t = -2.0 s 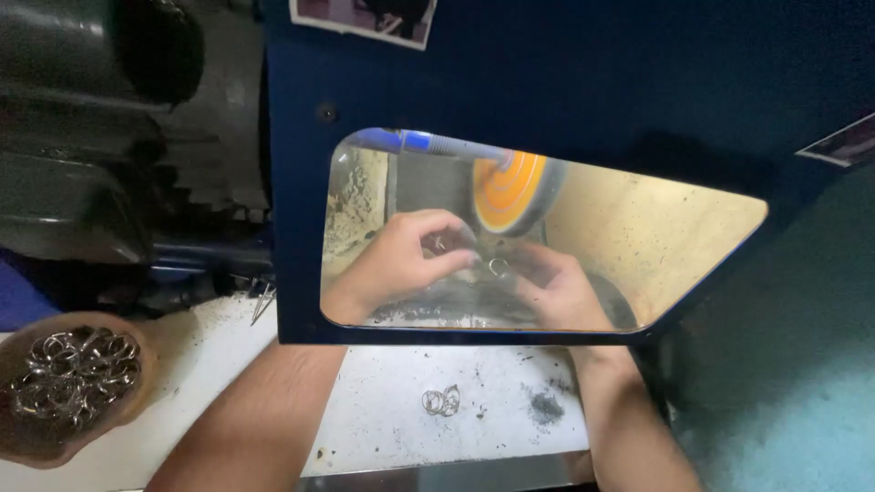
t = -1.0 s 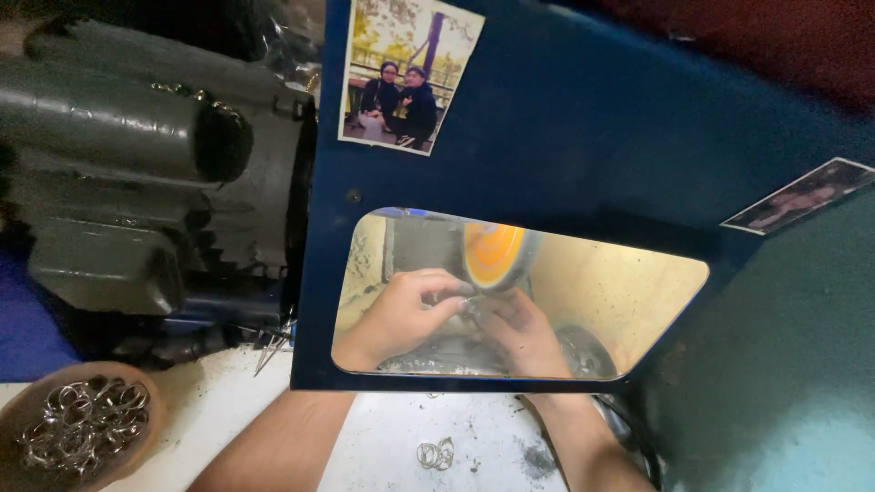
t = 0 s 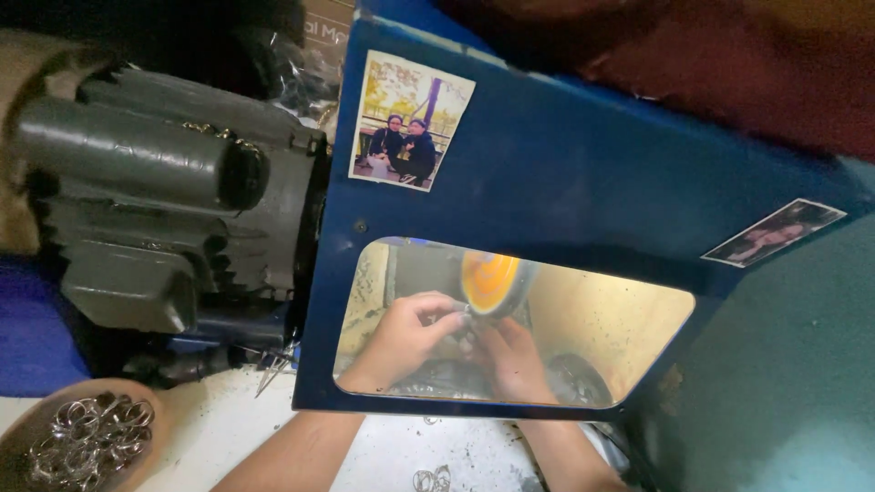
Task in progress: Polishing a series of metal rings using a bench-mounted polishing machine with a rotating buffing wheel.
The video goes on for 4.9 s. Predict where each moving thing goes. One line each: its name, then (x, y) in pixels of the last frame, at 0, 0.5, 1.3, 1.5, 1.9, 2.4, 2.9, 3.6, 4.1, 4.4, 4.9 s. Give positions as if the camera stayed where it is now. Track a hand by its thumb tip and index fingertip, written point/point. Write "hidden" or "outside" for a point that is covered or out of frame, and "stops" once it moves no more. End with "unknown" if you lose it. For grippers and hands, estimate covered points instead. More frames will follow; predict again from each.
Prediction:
silver metal ring: (468, 312) (464, 328) (437, 290) (435, 292) (439, 295) (439, 294) (449, 304) (473, 314) (466, 309) (473, 330) (467, 315)
green polishing compound bar: hidden hidden (455, 313) (464, 322) (466, 321) (471, 329) (462, 343) hidden hidden hidden hidden
left hand: (466, 315)/(476, 319) (460, 326)/(464, 333) (435, 289)/(432, 297) (433, 288)/(426, 297) (438, 297)/(440, 301) (436, 296)/(439, 304) (442, 303)/(446, 312) (473, 314)/(481, 325) (469, 311)/(474, 323) (469, 335)/(470, 339) (474, 318)/(476, 327)
right hand: (475, 320)/(463, 324) (461, 334)/(457, 346) (447, 329)/(448, 304) (455, 343)/(460, 311) (457, 332)/(445, 319) (463, 338)/(462, 316) (450, 353)/(452, 326) (476, 319)/(464, 319) (474, 313)/(458, 316) (477, 333)/(465, 329) (475, 319)/(464, 318)

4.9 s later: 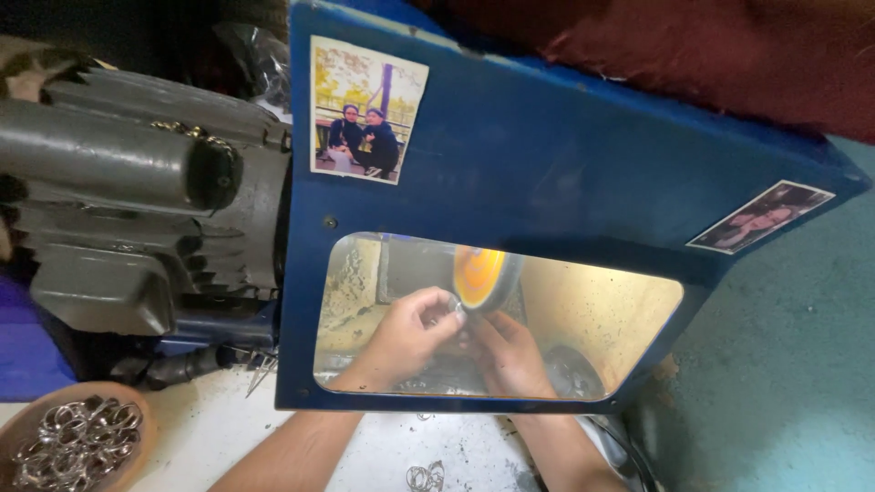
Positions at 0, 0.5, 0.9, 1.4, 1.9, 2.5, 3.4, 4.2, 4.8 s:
silver metal ring: (459, 310) (469, 327) (464, 308) (470, 325) (464, 307) (471, 324) (465, 312) (464, 329) (466, 334)
left hand: (465, 313)/(468, 322) (463, 330)/(466, 335) (467, 312)/(464, 326) (465, 326)/(460, 328) (465, 310)/(471, 316) (466, 322)/(473, 326) (466, 315)/(471, 323) (459, 334)/(456, 344) (457, 326)/(458, 334)
right hand: (468, 314)/(457, 313) (470, 327)/(466, 317) (467, 312)/(474, 299) (473, 330)/(497, 323) (468, 320)/(484, 301) (475, 328)/(501, 320) (471, 317)/(479, 306) (465, 339)/(467, 332) (464, 338)/(461, 335)

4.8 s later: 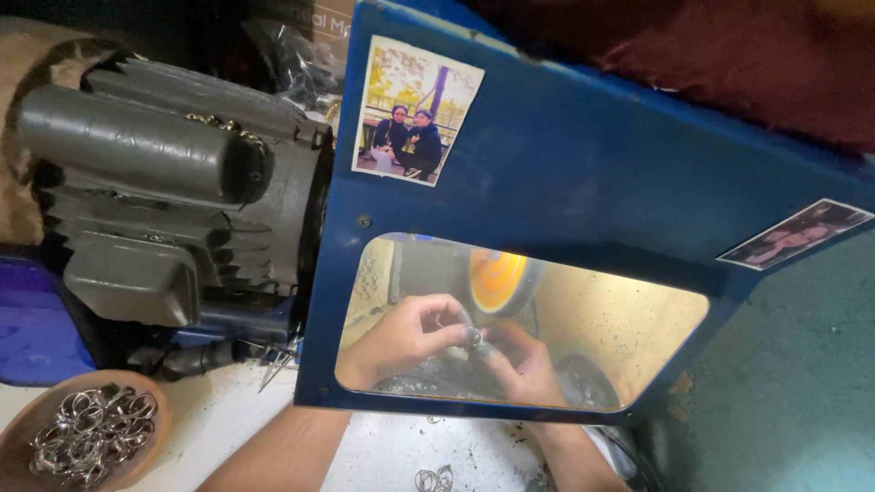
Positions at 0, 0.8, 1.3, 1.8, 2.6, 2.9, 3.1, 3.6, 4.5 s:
silver metal ring: (479, 338) (478, 335) (476, 337) (476, 328) (480, 316) (475, 312) (481, 329) (475, 312) (476, 310)
left hand: (471, 330)/(471, 338) (469, 336)/(483, 324) (473, 344)/(480, 331) (474, 330)/(481, 330) (479, 316)/(483, 325) (477, 318)/(478, 327) (480, 331)/(482, 340) (478, 320)/(479, 330) (480, 314)/(487, 325)
right hand: (476, 342)/(472, 339) (483, 336)/(461, 331) (479, 334)/(464, 342) (475, 339)/(474, 326) (482, 321)/(470, 315) (483, 318)/(473, 316) (484, 330)/(481, 318) (484, 314)/(494, 306) (485, 321)/(507, 315)

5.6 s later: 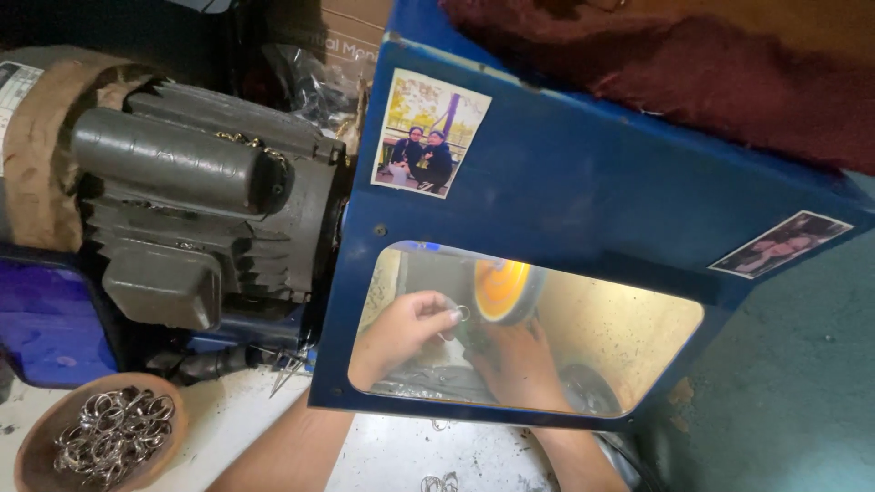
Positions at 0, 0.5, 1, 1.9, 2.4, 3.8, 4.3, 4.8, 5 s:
silver metal ring: (461, 313) (454, 300) (453, 301) (455, 306) (477, 326) (480, 324) (488, 337) stops
green polishing compound bar: (476, 338) (463, 352) (475, 335) (474, 361) hidden hidden hidden hidden hidden
left hand: (459, 314)/(462, 322) (452, 298)/(450, 319) (453, 299)/(450, 317) (455, 304)/(455, 321) (476, 331)/(473, 344) (488, 330)/(489, 332) (488, 335)/(483, 347) stops
right hand: (472, 351)/(468, 335) (468, 368)/(466, 338) (472, 348)/(472, 313) (473, 359)/(475, 328) (484, 342)/(477, 325) (487, 327)/(478, 326) (492, 346)/(508, 332) (495, 337)/(527, 346) (493, 335)/(520, 347)

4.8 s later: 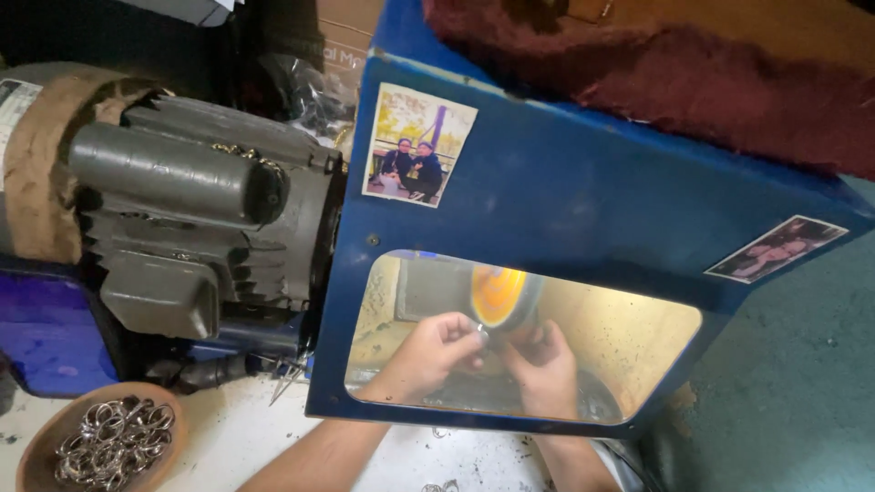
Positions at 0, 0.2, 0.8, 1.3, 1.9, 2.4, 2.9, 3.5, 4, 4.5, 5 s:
silver metal ring: (484, 331) (484, 334) (489, 337) (486, 333) (490, 337) (488, 351) (488, 343) (480, 326) (485, 338) (480, 342) (495, 338)
right hand: (495, 340)/(527, 349) (493, 338)/(520, 350) (497, 345)/(521, 339) (495, 340)/(510, 339) (492, 344)/(517, 350) (494, 354)/(517, 343) (496, 357)/(516, 315) (488, 339)/(510, 331) (493, 349)/(504, 335) (479, 356)/(482, 337) (489, 337)/(490, 333)

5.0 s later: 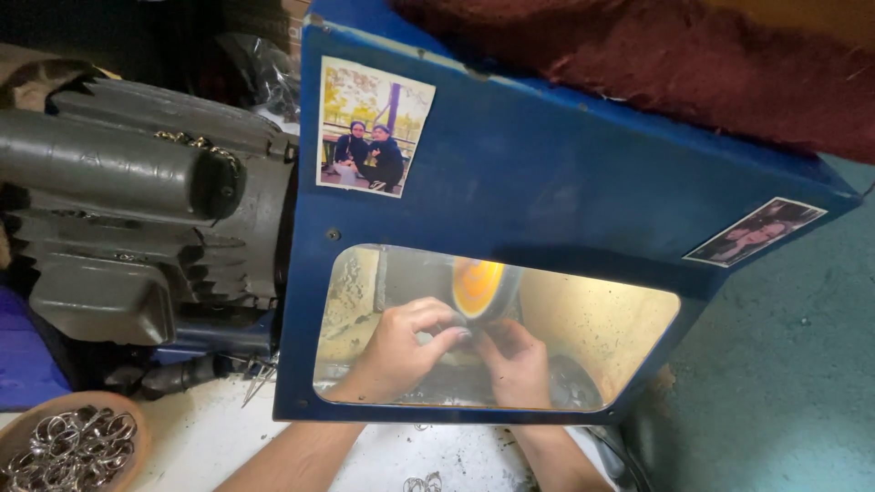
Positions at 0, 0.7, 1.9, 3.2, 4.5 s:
silver metal ring: (473, 331) (476, 334) (477, 337) (470, 348) (477, 336)
left hand: (464, 332)/(470, 330) (468, 335)/(472, 333) (471, 338)/(475, 335) (467, 346)/(471, 353) (471, 340)/(470, 334)
right hand: (467, 330)/(469, 325) (469, 337)/(477, 329) (473, 340)/(481, 334) (468, 356)/(475, 347) (477, 338)/(480, 326)

